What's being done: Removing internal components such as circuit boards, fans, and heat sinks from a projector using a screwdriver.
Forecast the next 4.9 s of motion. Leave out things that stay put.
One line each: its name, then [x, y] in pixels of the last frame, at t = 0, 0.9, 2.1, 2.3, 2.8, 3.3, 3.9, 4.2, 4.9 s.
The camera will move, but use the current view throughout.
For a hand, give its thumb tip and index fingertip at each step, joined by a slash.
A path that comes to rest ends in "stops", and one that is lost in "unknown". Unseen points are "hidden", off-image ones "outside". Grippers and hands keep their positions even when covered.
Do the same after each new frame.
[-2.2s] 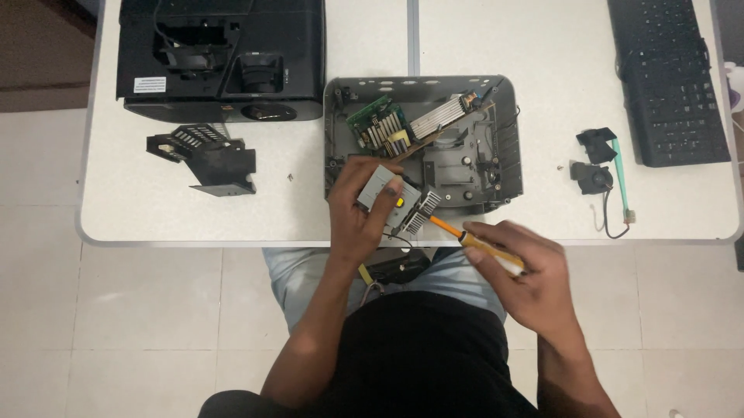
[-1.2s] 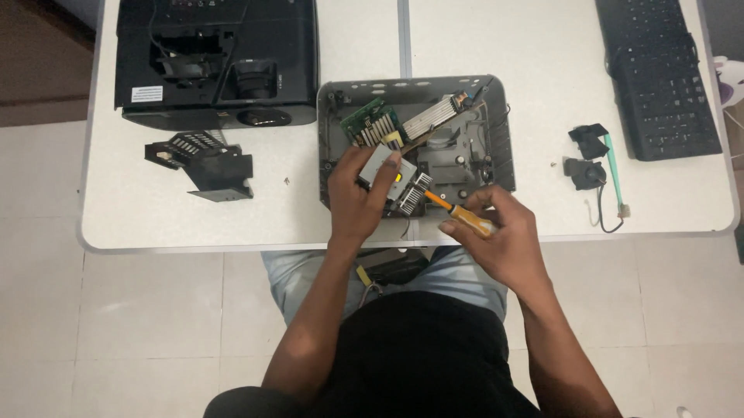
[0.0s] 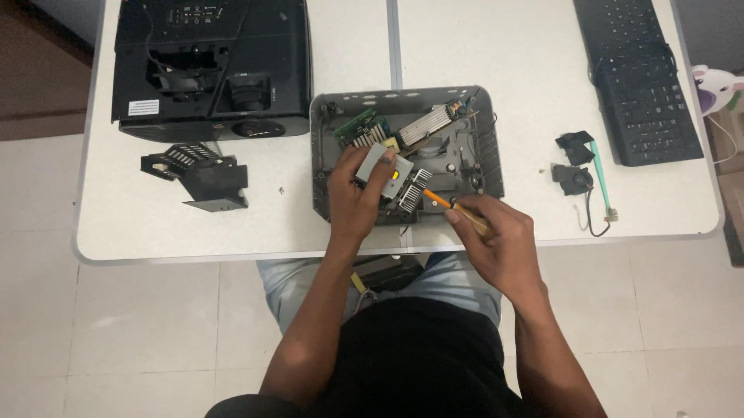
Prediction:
orange-handled screwdriver: [457, 208] [455, 217] [461, 208] [460, 210] [444, 200] [443, 199] [446, 200] [450, 203] [467, 202]
optical assembly with heat sink and color wheel: [406, 187] [407, 189] [414, 186] [415, 186] [414, 189] [418, 190] [421, 190] [423, 190] [416, 187]
small gray metal cover plate: [381, 168] [388, 170] [395, 166] [395, 167] [395, 170] [400, 173] [403, 172] [405, 172] [396, 169]
left hand: [393, 154]/[392, 154] [400, 154]/[392, 157] [406, 150]/[396, 157] [405, 151]/[398, 158] [406, 155]/[396, 163] [411, 157]/[399, 165] [415, 158]/[401, 163] [417, 159]/[400, 162] [406, 156]/[395, 161]
right hand: [449, 213]/[452, 206] [440, 226]/[457, 212] [444, 211]/[451, 197] [444, 217]/[454, 201] [446, 207]/[443, 205] [444, 201]/[437, 195] [440, 204]/[440, 197] [440, 206]/[438, 194] [464, 211]/[458, 195]

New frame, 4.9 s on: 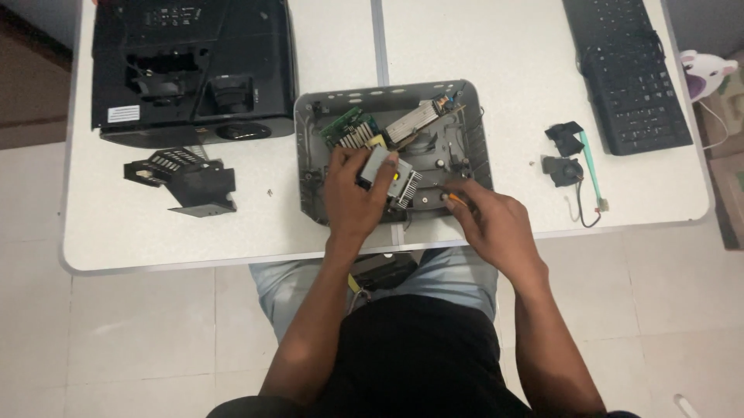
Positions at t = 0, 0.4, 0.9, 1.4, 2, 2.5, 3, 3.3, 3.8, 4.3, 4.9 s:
orange-handled screwdriver: [456, 199] [529, 212] [514, 199] [506, 195] [464, 201] [415, 208] [414, 206] [424, 206] [422, 214] [459, 269] [421, 205]
optical assembly with heat sink and color wheel: [403, 186] [399, 187] [393, 188] [389, 188] [392, 185] [385, 185] [398, 190] [401, 190] [405, 197] [409, 208] [398, 192]
small gray metal cover plate: [382, 168] [377, 169] [369, 170] [365, 171] [365, 171] [354, 168] [370, 175] [373, 176] [377, 181] [385, 190] [373, 176]
left hand: [392, 154]/[382, 160] [384, 154]/[377, 156] [375, 155]/[372, 156] [371, 158]/[369, 158] [373, 158]/[370, 157] [358, 154]/[368, 152] [377, 159]/[377, 161] [381, 160]/[381, 161] [384, 161]/[384, 164] [400, 172]/[392, 174] [382, 160]/[372, 162]
right hand: [453, 208]/[447, 192] [457, 202]/[445, 203] [439, 200]/[439, 202] [430, 192]/[442, 200] [444, 174]/[429, 169] [413, 211]/[404, 197] [413, 210]/[411, 200] [425, 213]/[423, 206] [423, 216]/[420, 209] [419, 225]/[420, 250] [410, 206]/[413, 198]

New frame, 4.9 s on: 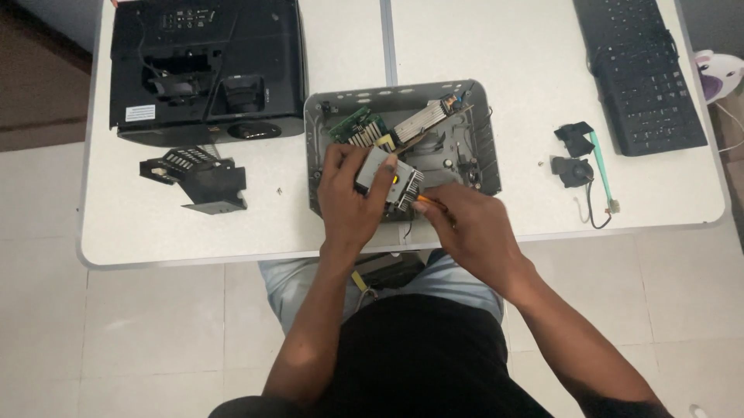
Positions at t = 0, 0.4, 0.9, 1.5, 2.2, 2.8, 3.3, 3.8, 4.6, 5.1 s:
orange-handled screwdriver: [428, 202] [424, 205] [422, 203] [429, 205] [421, 322] [442, 234] [442, 234] [449, 223] [451, 203] [456, 202]
optical assembly with heat sink and color wheel: [405, 188] [403, 192] [406, 195] [406, 195] [372, 183] [392, 196] [392, 197] [390, 196] [393, 182] [398, 178]
small gray metal cover plate: [380, 172] [380, 175] [383, 178] [383, 178] [340, 168] [364, 181] [365, 182] [364, 181] [367, 170] [373, 165]
left hand: [389, 156]/[379, 159] [389, 160]/[380, 161] [394, 163]/[384, 166] [391, 164]/[382, 165] [342, 153]/[352, 151] [370, 164]/[372, 167] [372, 167]/[373, 166] [370, 165]/[371, 165] [370, 153]/[370, 150] [379, 149]/[372, 147]
right hand: [417, 202]/[420, 194] [420, 207]/[424, 204] [423, 203]/[425, 214] [414, 211]/[422, 207] [432, 330]/[409, 300] [438, 239]/[434, 223] [438, 238]/[434, 224] [440, 233]/[459, 213] [488, 203]/[485, 192] [493, 204]/[482, 192]

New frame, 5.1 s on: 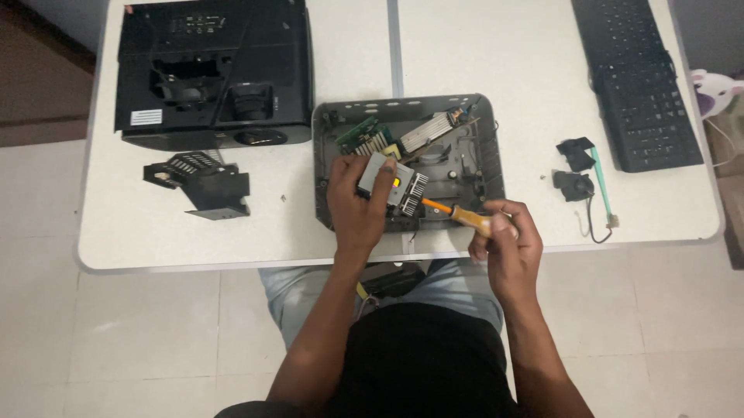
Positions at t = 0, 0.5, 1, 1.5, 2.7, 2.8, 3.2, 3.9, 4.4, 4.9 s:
orange-handled screwdriver: [463, 216] [462, 223] [464, 228] [446, 213] hidden hidden [520, 187] [508, 184] [509, 185] [505, 174]
optical assembly with heat sink and color wheel: [407, 192] [413, 186] [421, 194] [421, 191] [421, 188] [416, 190] [383, 192] [385, 199] [388, 199] [391, 202]
small gray metal cover plate: [382, 178] [389, 171] [399, 175] [400, 173] [400, 176] [394, 175] [352, 178] [353, 183] stops
left hand: [390, 163]/[381, 160] [400, 154]/[390, 153] [412, 163]/[400, 163] [413, 159]/[396, 157] [412, 161]/[394, 156] [403, 160]/[387, 156] [356, 161]/[363, 164] [358, 165]/[365, 164] [362, 166]/[368, 165] [362, 166]/[364, 154]
right hand: [500, 219]/[488, 207] [457, 234]/[462, 211] [447, 240]/[464, 219] [439, 220]/[439, 212] [431, 202]/[424, 197] [439, 203]/[433, 197] [437, 203]/[445, 203] [439, 203]/[450, 204] [437, 205]/[448, 204] [438, 198]/[442, 197]

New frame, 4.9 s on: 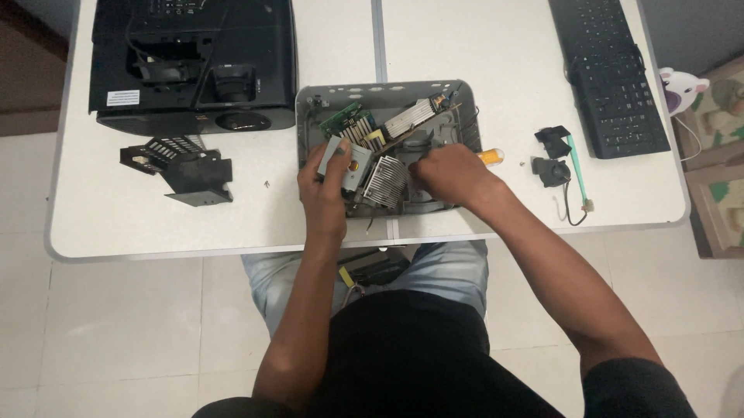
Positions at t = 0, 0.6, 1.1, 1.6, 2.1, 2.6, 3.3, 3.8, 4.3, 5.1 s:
orange-handled screwdriver: [487, 158] [490, 194] [494, 235] [485, 233] [496, 245] hidden hidden hidden hidden [484, 259]
optical assembly with heat sink and color wheel: [375, 180] [418, 211] [447, 224] [442, 227] [446, 229] [439, 241] [441, 245] [438, 246] [427, 250] [448, 231]
small gray metal cover plate: [342, 161] [389, 184] [414, 191] [415, 187] [412, 196] [405, 213] [402, 217] [400, 219] [387, 211] [260, 187]
left hand: [347, 142]/[349, 132] [384, 157]/[404, 145] [414, 226]/[414, 170] [410, 210]/[414, 173] [406, 220]/[420, 182] [410, 254]/[416, 192] [411, 259]/[413, 198] [409, 260]/[410, 201] [392, 260]/[394, 190] [288, 200]/[257, 178]
right hand: [423, 182]/[426, 181] [408, 238]/[424, 172] [454, 246]/[455, 219] [451, 233]/[440, 204] [451, 262]/[461, 226] [432, 274]/[452, 230] [435, 274]/[455, 229] [429, 276]/[450, 232] [419, 281]/[435, 236] [432, 261]/[472, 212]

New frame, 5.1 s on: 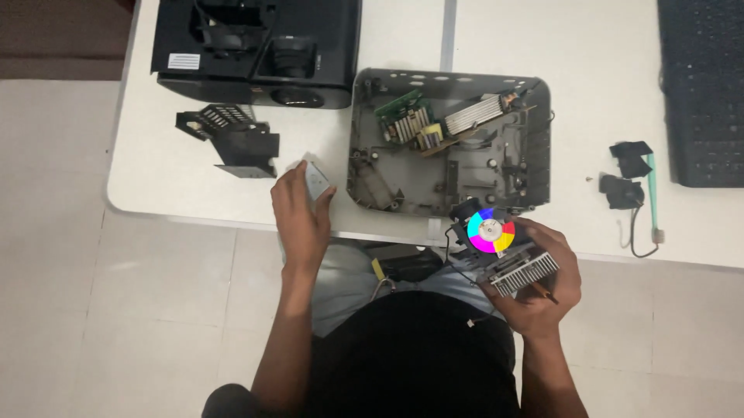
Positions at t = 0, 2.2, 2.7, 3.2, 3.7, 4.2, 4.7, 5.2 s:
orange-handled screwdriver: [539, 290] [562, 277] [577, 267] [561, 281] [501, 303] [498, 311] [485, 335] [476, 307]
optical assembly with heat sink and color wheel: [502, 252] [600, 246] [618, 196] [590, 201] [520, 209] [510, 212] [487, 204] [467, 202]
right hand: [480, 282]/[533, 236] [562, 285]/[630, 229] [607, 235]/[633, 199] [598, 240]/[611, 214] [569, 227]/[511, 229] [569, 233]/[505, 254] [455, 314]/[445, 317] [463, 308]/[458, 313]

